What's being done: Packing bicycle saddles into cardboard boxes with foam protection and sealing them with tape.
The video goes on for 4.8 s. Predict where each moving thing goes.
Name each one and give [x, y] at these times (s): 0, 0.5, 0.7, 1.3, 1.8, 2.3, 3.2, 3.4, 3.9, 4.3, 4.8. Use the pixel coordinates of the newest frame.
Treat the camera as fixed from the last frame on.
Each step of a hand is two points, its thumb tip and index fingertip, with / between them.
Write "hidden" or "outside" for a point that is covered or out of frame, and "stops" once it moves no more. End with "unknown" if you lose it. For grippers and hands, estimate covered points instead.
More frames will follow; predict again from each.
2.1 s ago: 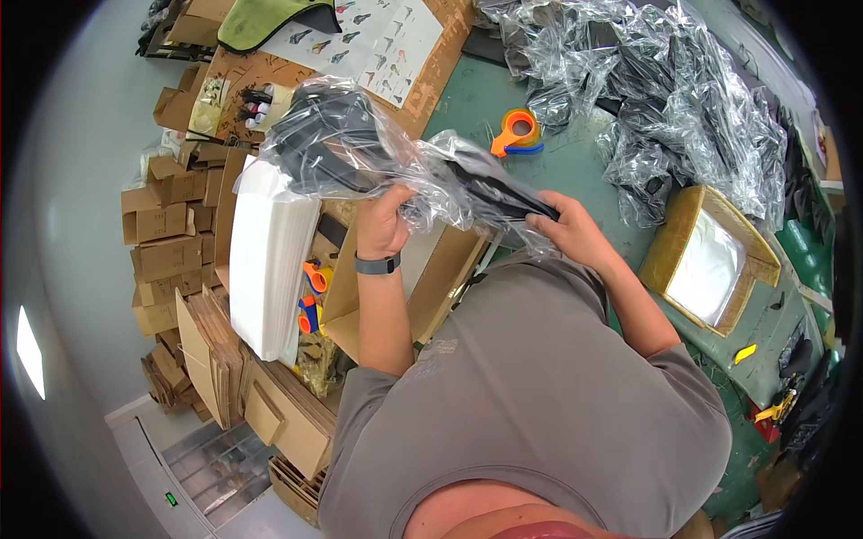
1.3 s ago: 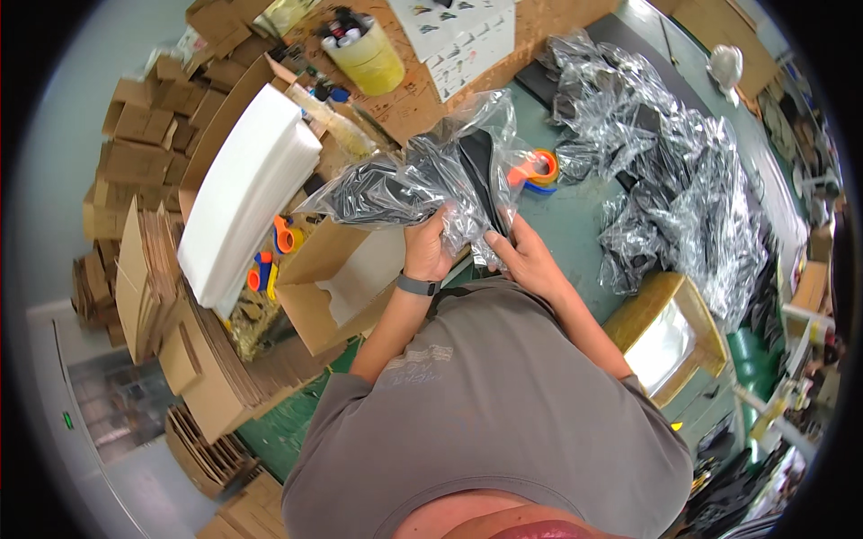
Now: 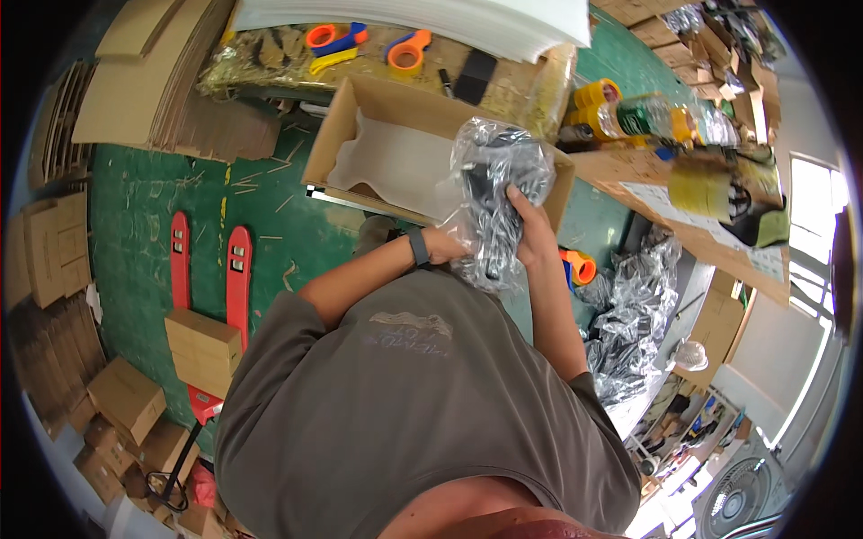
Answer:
black saddle in plastic bag: [499, 195] [374, 153] [371, 150] [365, 138] [365, 138] [365, 138] [365, 138] [365, 138] [365, 138] [365, 138] hidden
black saddle in plastic bag: hidden hidden hidden hidden [606, 344] [559, 320] [553, 221] hidden hidden hidden hidden
black saddle in plastic bag: hidden hidden hidden hidden hidden [594, 414] [592, 250] [528, 198] [395, 160] [376, 153] [390, 147]
left hand: [492, 246]/[500, 234] [362, 212]/[342, 185] [364, 210]/[347, 183] [385, 193]/[386, 155] [555, 325]/[579, 307] [556, 326]/[554, 323] [540, 284]/[556, 269] [498, 243]/[509, 240] [367, 187]/[367, 174] [364, 183]/[365, 169] [443, 215]/[450, 202]
right hand: [510, 186]/[500, 180] [372, 147]/[372, 148] [369, 145]/[374, 148] [580, 266]/[588, 265] [596, 345]/[604, 352] [571, 415]/[576, 418] [571, 293]/[605, 280] [526, 196]/[527, 186] [410, 176]/[409, 172] [389, 158]/[397, 148] [523, 180]/[525, 177]

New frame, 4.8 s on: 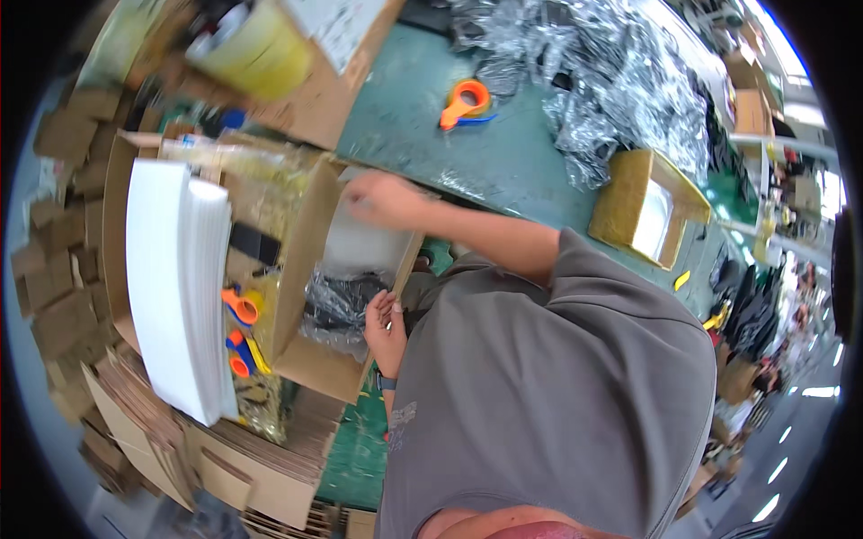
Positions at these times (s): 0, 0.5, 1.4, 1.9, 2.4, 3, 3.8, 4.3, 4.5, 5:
black saddle in plastic bag: [589, 151] [590, 142] [539, 165] [419, 191] [306, 280] hidden hidden hidden hidden hidden
black saddle in plastic bag: hidden hidden [581, 129] [460, 104] [333, 251] [366, 258] [345, 273] stops
black saddle in plastic bag: hidden hidden hidden hidden hidden hidden hidden [527, 112] [548, 127] [516, 168]
left hand: [394, 304]/[384, 290] [535, 209]/[532, 192] [507, 189]/[516, 192] [465, 217]/[450, 201] [401, 262]/[393, 245] [375, 347]/[361, 341] [447, 263]/[429, 243] [518, 203]/[506, 182] [542, 160]/[521, 144] [513, 166]/[511, 161]
right hand: [361, 206]/[360, 197] [592, 140]/[608, 151] [588, 162]/[590, 139] [514, 171]/[499, 135] [338, 241]/[333, 214] [361, 243]/[372, 240] [543, 83]/[552, 91] [537, 108]/[538, 109] [541, 145]/[547, 136] [637, 69]/[657, 56]

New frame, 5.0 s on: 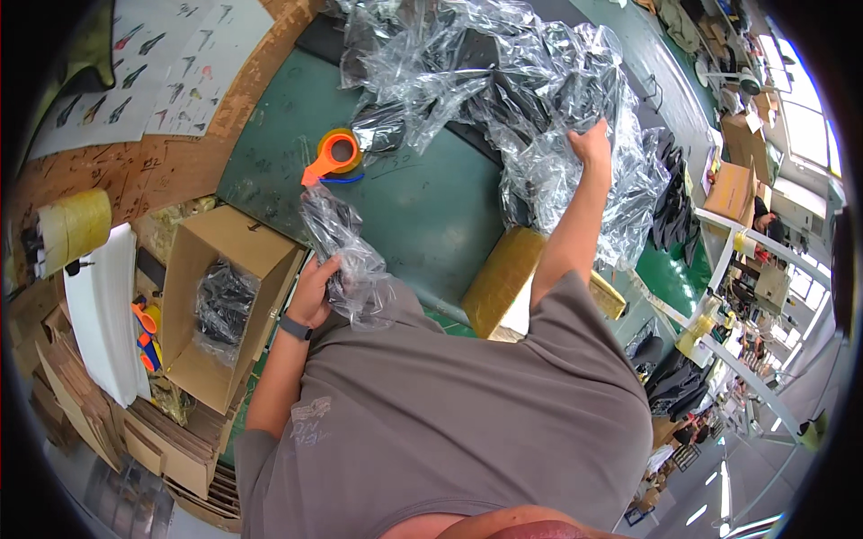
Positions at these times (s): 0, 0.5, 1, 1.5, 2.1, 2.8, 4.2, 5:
black saddle in plastic bag: [344, 256] [275, 251] [203, 297] hidden hidden hidden hidden hidden
black saddle in plastic bag: [583, 97] [425, 121] [195, 295] [241, 266] [233, 285] stops
black saddle in plastic bag: hidden hidden hidden hidden hidden [497, 102] [205, 258] [271, 229]
left hand: [336, 257]/[344, 246] [297, 284]/[284, 246] [226, 317]/[215, 294] [225, 386]/[217, 379] [228, 360]/[221, 346] [329, 267]/[325, 243] [243, 291]/[238, 267] [241, 352]/[229, 343]
right hand: [568, 129]/[604, 117] [433, 170]/[456, 128] [199, 318]/[193, 287] [249, 271]/[249, 266] [203, 275]/[186, 261] [493, 134]/[520, 124] [232, 315]/[213, 285] [261, 229]/[265, 228]

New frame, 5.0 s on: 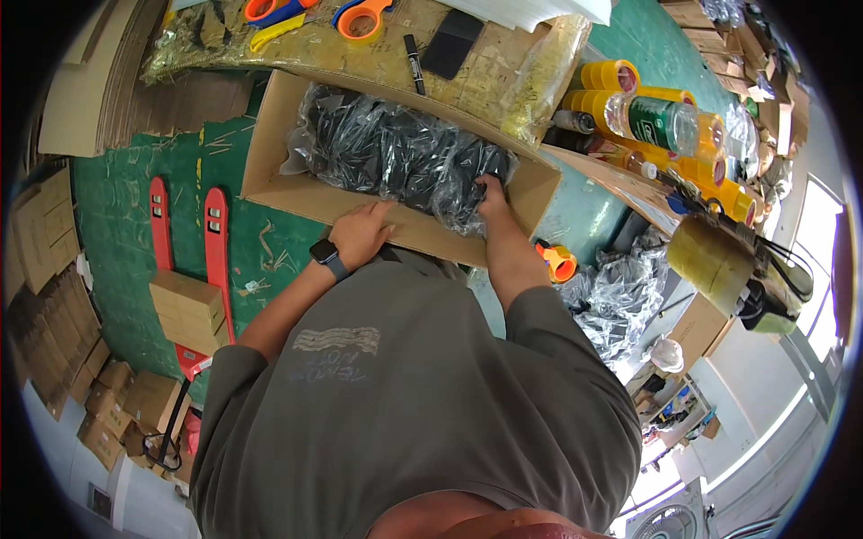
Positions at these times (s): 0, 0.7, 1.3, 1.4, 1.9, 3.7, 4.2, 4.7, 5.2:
white foam sheet: hidden hidden outside outside outside [375, 166] [412, 164] [396, 155] [397, 145]
left hand: [390, 227]/[392, 202] [391, 223]/[391, 204] outside outside unknown
right hand: [477, 174]/[474, 173] [479, 175]/[489, 179] [504, 246]/[519, 232] [506, 256]/[522, 244] [492, 250]/[509, 237] [560, 283]/[576, 274] [460, 196]/[491, 153] [472, 192]/[508, 162] [468, 179]/[488, 152]

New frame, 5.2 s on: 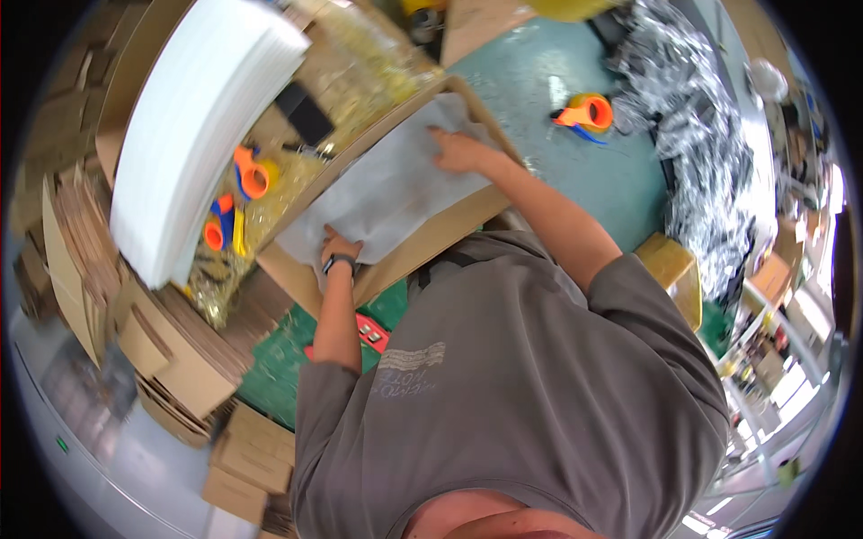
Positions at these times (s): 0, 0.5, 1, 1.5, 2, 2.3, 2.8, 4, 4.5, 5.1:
cardboard divider sheet: [142, 344] [142, 344] [142, 344] [143, 348] [153, 341] [139, 348] [135, 375] [513, 323] [378, 232] [380, 192]
left hand: [364, 243]/[323, 221] [332, 228]/[314, 224] [188, 334]/[182, 345] [173, 338]/[171, 345] [169, 348]/[170, 355] [163, 353]/[163, 359] [157, 367]/[162, 367] [328, 274]/[289, 259] [340, 236]/[322, 233] [348, 234]/[328, 222]
right hand: [445, 157]/[434, 124] [542, 178]/[535, 154] [436, 210]/[424, 185] [403, 256]/[396, 231] [418, 255]/[410, 229] [459, 240]/[451, 216] [427, 260]/[414, 239] [569, 164]/[563, 134] [452, 145]/[449, 133] [465, 147]/[476, 111]

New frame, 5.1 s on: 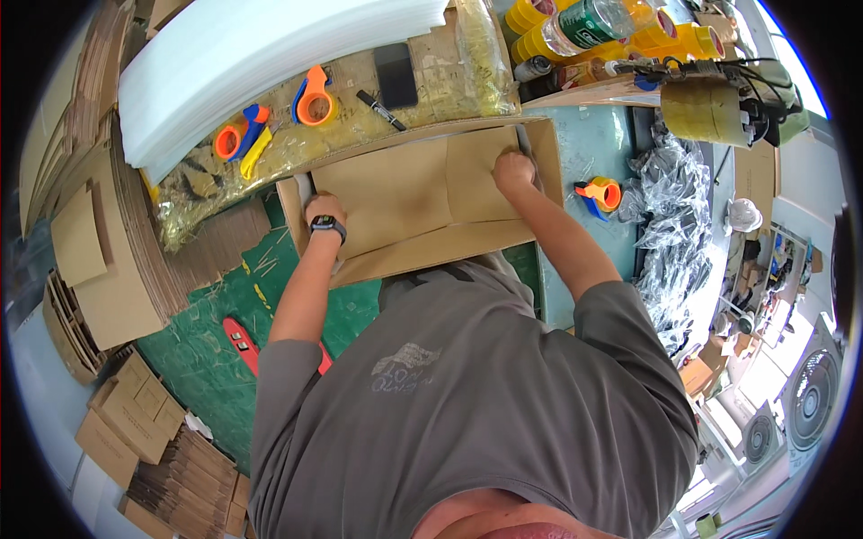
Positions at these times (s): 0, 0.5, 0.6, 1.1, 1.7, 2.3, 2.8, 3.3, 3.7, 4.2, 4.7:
cardboard divider sheet: [415, 186] [416, 181] [419, 184] [530, 258] [530, 258] hidden hidden hidden hidden hidden hidden
white foam sheet: [256, 47] [256, 47] [256, 47] [252, 24] [375, 149] [385, 201] [405, 190] [407, 189] [490, 214] stops
black saddle in plastic bag: hidden hidden hidden hidden hidden hidden hidden hidden [660, 195] [597, 227] [609, 260]
left hand: [337, 221]/[319, 201] [367, 225]/[333, 179] [357, 228]/[331, 186] [293, 31]/[293, 14] [433, 194]/[431, 188] [356, 223]/[320, 188] [354, 212]/[328, 192] [371, 229]/[357, 200] [553, 204]/[563, 176] [607, 235]/[600, 221] [612, 259]/[611, 250]
right hand: [481, 178]/[501, 151] [472, 178]/[490, 146] [468, 176]/[484, 146] [514, 235]/[528, 215] [545, 251]/[554, 224] [487, 191]/[491, 152] [490, 182]/[500, 152] [594, 212]/[583, 196] [656, 204]/[640, 213] [626, 258]/[627, 248] [658, 253]/[674, 252]

